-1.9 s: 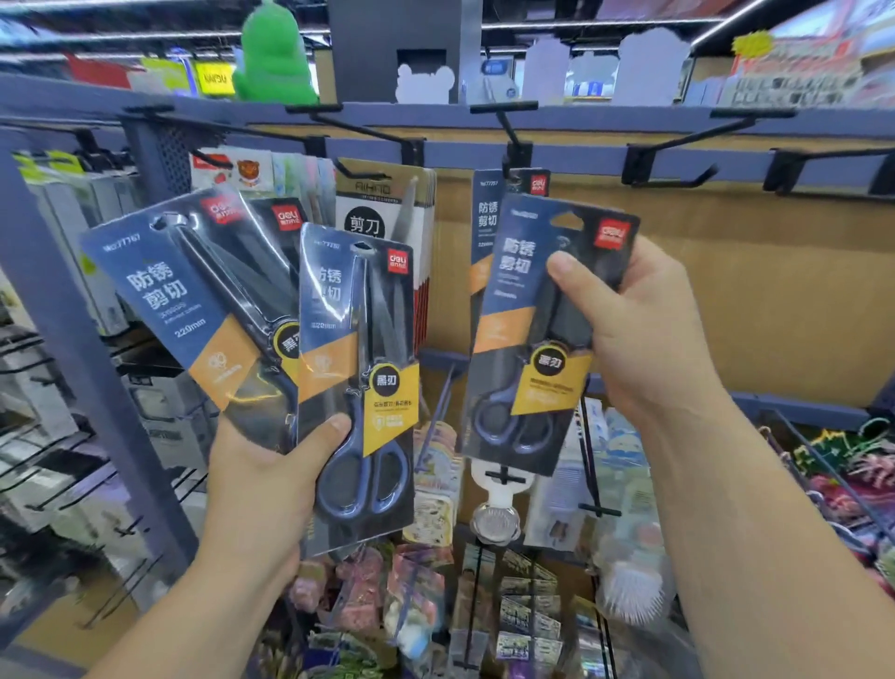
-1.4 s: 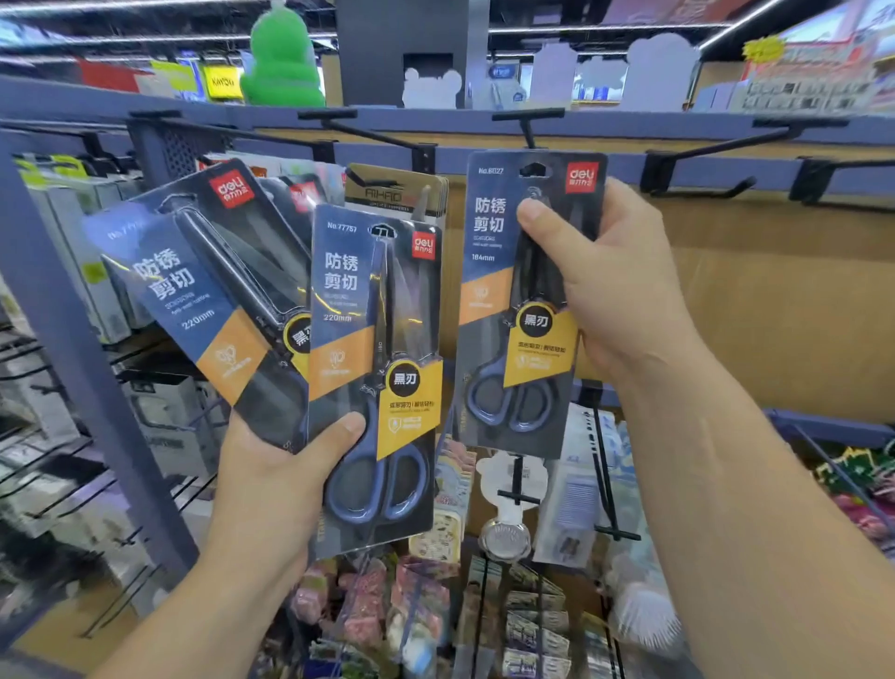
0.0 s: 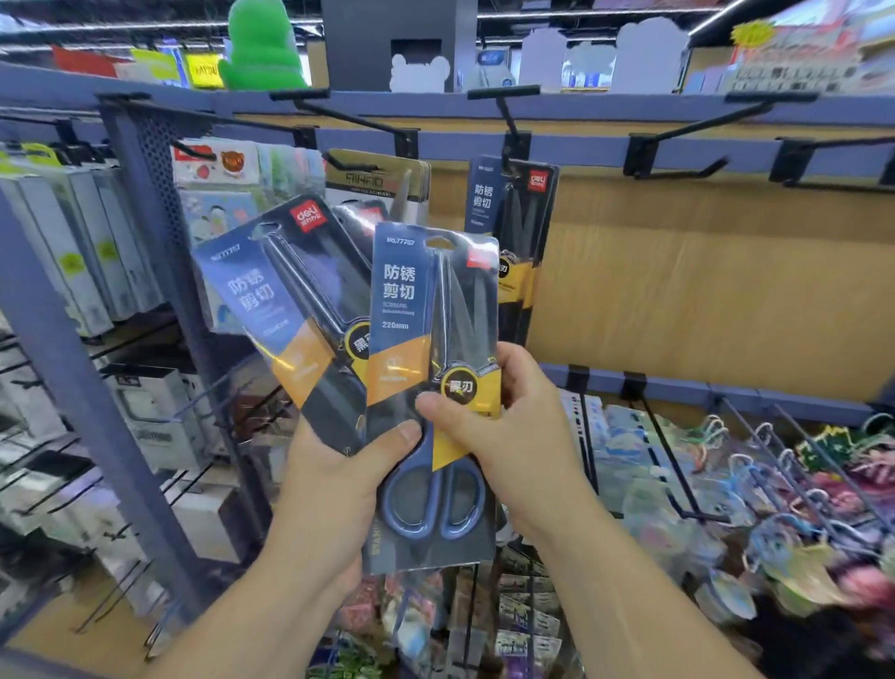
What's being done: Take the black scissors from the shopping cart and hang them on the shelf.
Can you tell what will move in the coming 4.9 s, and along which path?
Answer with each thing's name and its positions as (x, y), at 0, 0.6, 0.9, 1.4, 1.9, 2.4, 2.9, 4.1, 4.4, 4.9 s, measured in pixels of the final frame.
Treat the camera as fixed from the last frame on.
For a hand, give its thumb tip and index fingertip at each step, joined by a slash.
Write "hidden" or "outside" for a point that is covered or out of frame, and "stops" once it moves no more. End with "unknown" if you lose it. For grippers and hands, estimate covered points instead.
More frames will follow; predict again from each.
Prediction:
black scissors pack: (434, 392) (518, 324) (506, 312) (501, 288) (506, 267) (512, 243) stops
black scissors pack: (301, 322) (324, 361) (298, 338) (295, 318) (334, 308) (421, 358) (444, 401) (507, 364) (508, 366) (558, 359)
black scissors pack: hidden hidden hidden hidden hidden hidden hidden (419, 362) (413, 365) (412, 395)
black scissors pack: hidden hidden hidden hidden hidden hidden hidden (484, 588) (483, 589) (455, 576)
left hand: (413, 435)/(395, 385) (378, 385)/(356, 355) (366, 382)/(335, 349) (356, 375)/(330, 352) (383, 384)/(367, 353) (450, 431)/(437, 388) (382, 394)/(434, 398) (461, 474)/(434, 399) (472, 464)/(436, 397) (423, 443)/(414, 397)
right hand: (418, 405)/(452, 365) (495, 343)/(532, 311) (486, 320)/(524, 285) (489, 291)/(526, 274) (496, 282)/(533, 278) (405, 387)/(464, 325) (442, 375)/(502, 301) (525, 335)/(531, 330) (530, 329)/(532, 326) (571, 328)/(578, 325)

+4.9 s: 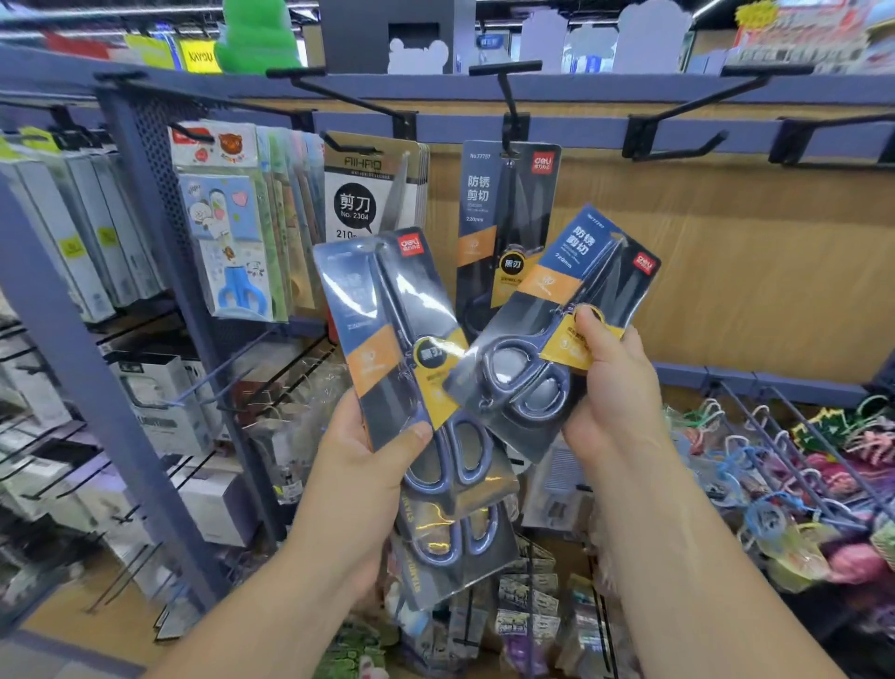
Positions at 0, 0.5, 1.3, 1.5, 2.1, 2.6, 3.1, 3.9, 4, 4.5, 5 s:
black scissors pack: (554, 333) (528, 324) (480, 275) (485, 259) (507, 168) (507, 168) (507, 168) (507, 168) hidden hidden hidden
black scissors pack: (413, 375) (345, 342) (332, 331) (335, 328) (379, 341) (457, 353) (484, 349) (495, 348) (507, 325) (522, 295) (539, 299)
black scissors pack: (454, 549) (392, 517) (382, 507) (384, 508) (415, 533) (419, 476) (419, 445) (373, 378) (356, 362) (335, 344) (462, 286)
left hand: (423, 423)/(414, 378) (360, 397)/(350, 357) (349, 386)/(338, 341) (349, 383)/(339, 340) (382, 394)/(378, 351) (407, 392)/(426, 353) (412, 403)/(456, 389) (327, 344)/(363, 344) (306, 327)/(341, 335) (274, 312)/(316, 317) (393, 257)/(437, 280)
right hand: (570, 310)/(577, 307) (533, 338)/(542, 309) (497, 290)/(509, 280) (502, 274)/(513, 293) (492, 291)/(519, 276) (453, 372)/(483, 336) (475, 362)/(515, 333) (496, 376)/(529, 321) (513, 367)/(544, 306) (516, 320)/(558, 272) (525, 325)/(514, 327)

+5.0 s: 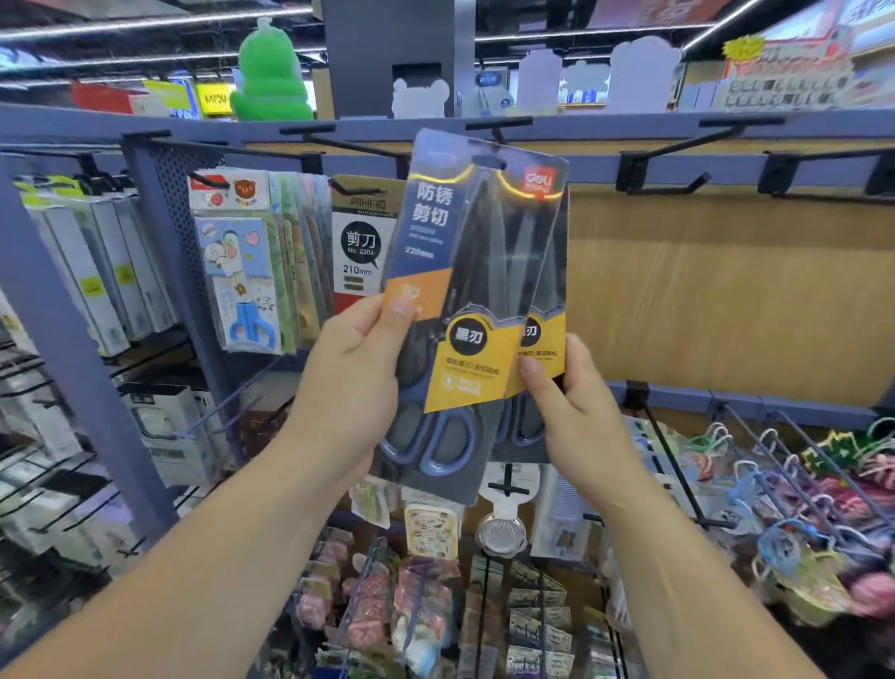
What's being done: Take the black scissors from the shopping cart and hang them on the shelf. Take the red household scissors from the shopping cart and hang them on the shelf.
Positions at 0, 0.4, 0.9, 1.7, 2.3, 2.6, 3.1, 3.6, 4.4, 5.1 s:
black scissors pack: (538, 329) (545, 326) (559, 313) hidden hidden hidden hidden hidden hidden hidden
black scissors pack: (464, 315) (467, 333) (493, 311) (503, 300) (503, 300) hidden hidden hidden hidden hidden
left hand: (397, 293)/(439, 314) (416, 295)/(450, 321) (487, 368)/(475, 359) (463, 384)/(441, 340) outside outside outside outside outside outside
right hand: (526, 354)/(516, 357) (552, 357)/(528, 363) (527, 360)/(525, 364) (541, 366)/(570, 347) outside outside outside outside outside outside

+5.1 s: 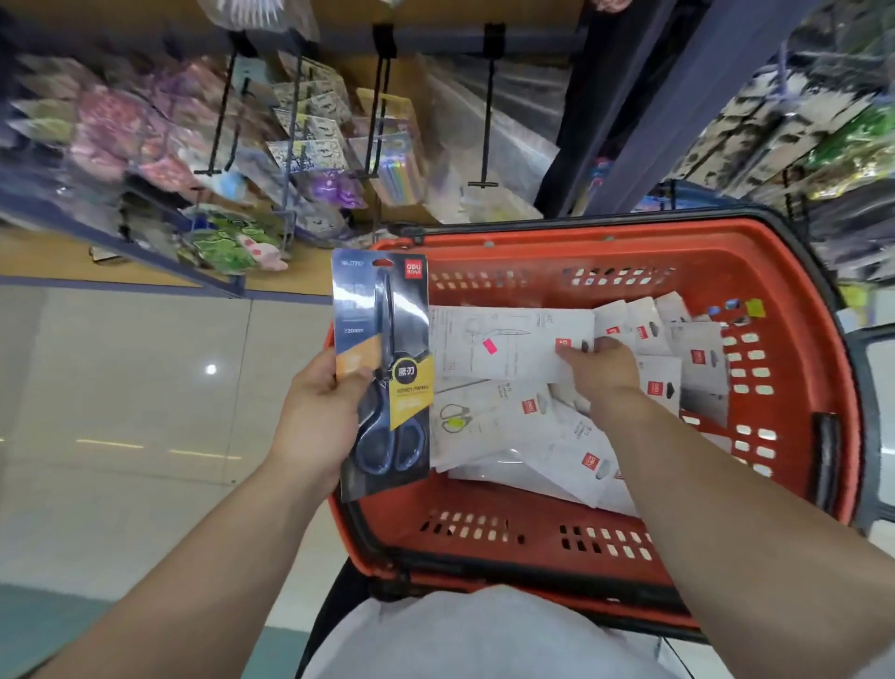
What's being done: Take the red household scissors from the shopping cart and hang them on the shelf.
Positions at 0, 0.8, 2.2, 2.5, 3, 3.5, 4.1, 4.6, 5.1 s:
black scissors pack: (383, 371) (547, 349) hidden hidden hidden hidden hidden hidden hidden
black scissors pack: (506, 344) (584, 325) (369, 354) (473, 365) (491, 379) (442, 291) (398, 284) (380, 300) (423, 299)
red scissors pack: (489, 417) (489, 417) (481, 412) (523, 399) (576, 424) (466, 395) (429, 385) (428, 391) (471, 393)
red scissors pack: hidden hidden hidden (566, 435) (566, 435) (566, 435) (543, 435) (544, 407) (583, 407)
left hand: (364, 367)/(380, 354) (563, 380)/(559, 343) (393, 384)/(360, 342) (470, 403)/(468, 344) (501, 401)/(500, 357) (479, 411)/(461, 363) (441, 394)/(419, 353) (439, 396)/(415, 360) (484, 397)/(468, 357)
right hand: (559, 345)/(572, 356) (623, 301)/(615, 309) (526, 383)/(526, 373) (558, 334)/(556, 319) (586, 337)/(595, 345) (568, 333)/(581, 340) (582, 410)/(567, 396) (557, 373)/(551, 365) (602, 320)/(583, 317)

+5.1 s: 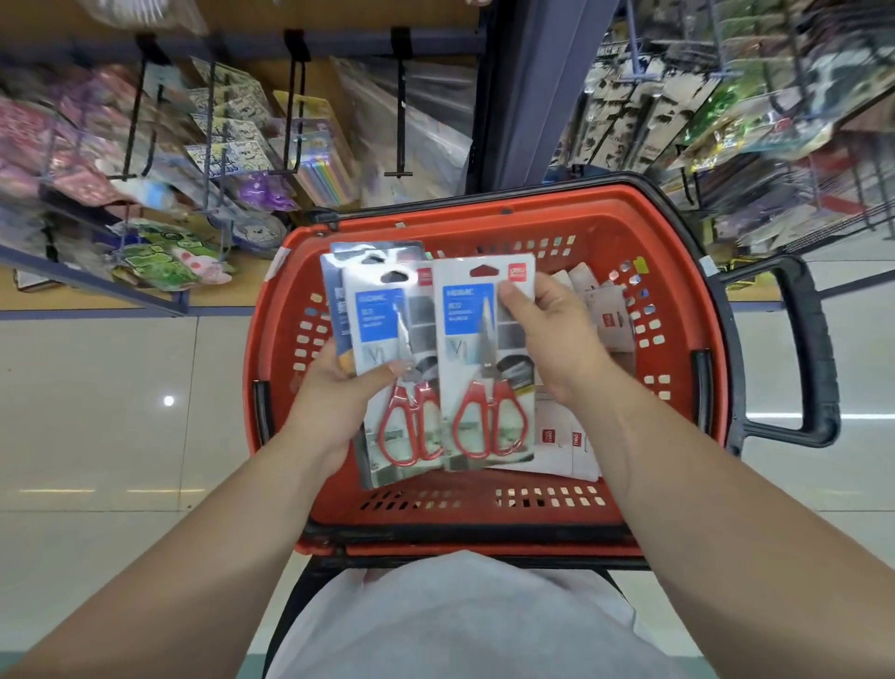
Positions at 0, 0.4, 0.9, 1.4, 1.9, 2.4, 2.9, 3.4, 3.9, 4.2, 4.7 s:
black scissors pack: (340, 280) (349, 290) (192, 289) (184, 304) (190, 305) (191, 303) (287, 290) (381, 317) (379, 319) (368, 315) (362, 320)
red scissors pack: (394, 367) (361, 324) (211, 318) (204, 330) (209, 329) (210, 326) (301, 315) hidden hidden hidden hidden
red scissors pack: (485, 361) (421, 370) (282, 356) (275, 364) (280, 367) (280, 366) (345, 362) (406, 375) (399, 380) (393, 379) (387, 384)
bunch of red scissors packs: (438, 316) (438, 316) (438, 316) (379, 317) (382, 309) (385, 314) (473, 398) (478, 386) (480, 380) (480, 403) (468, 408)
left hand: (404, 368)/(389, 332) (437, 379)/(411, 345) (304, 369)/(262, 338) (293, 377)/(262, 345) (296, 379)/(263, 347) (296, 380)/(263, 345) (361, 381)/(332, 338) (409, 391)/(384, 360) (404, 394)/(381, 362) (400, 391)/(376, 360) (395, 398)/(372, 362)
right hand: (506, 285)/(490, 284) (438, 287)/(443, 297) (455, 378)/(468, 310) (426, 366)/(407, 299) (429, 324)/(444, 300) (446, 315)/(454, 304) (513, 388)/(519, 368) (501, 359)/(539, 323) (512, 353)/(531, 343) (517, 432)/(533, 419) (496, 433)/(501, 401)

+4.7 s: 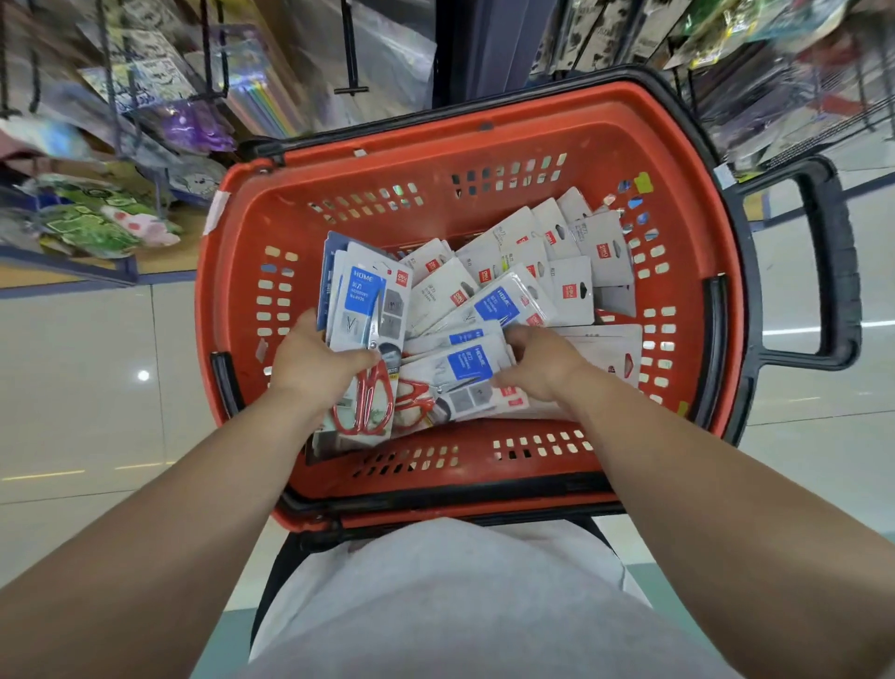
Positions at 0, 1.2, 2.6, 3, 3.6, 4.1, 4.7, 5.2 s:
black scissors pack: (330, 273) (273, 248) hidden hidden hidden hidden hidden hidden
red scissors pack: (366, 343) (334, 321) (286, 231) (163, 299) outside hidden hidden hidden
bunch of red scissors packs: (461, 364) (469, 320) (394, 374) (335, 434) outside outside hidden hidden
red scissors pack: hidden (518, 316) (456, 290) (383, 332) outside hidden hidden hidden
left hand: (378, 357)/(347, 319) (351, 335)/(322, 298) (380, 309)/(372, 277) (290, 365)/(297, 328) outside outside unknown
right hand: (489, 384)/(492, 349) (500, 285)/(497, 266) (452, 250)/(431, 248) (365, 284)/(347, 295) outside unknown

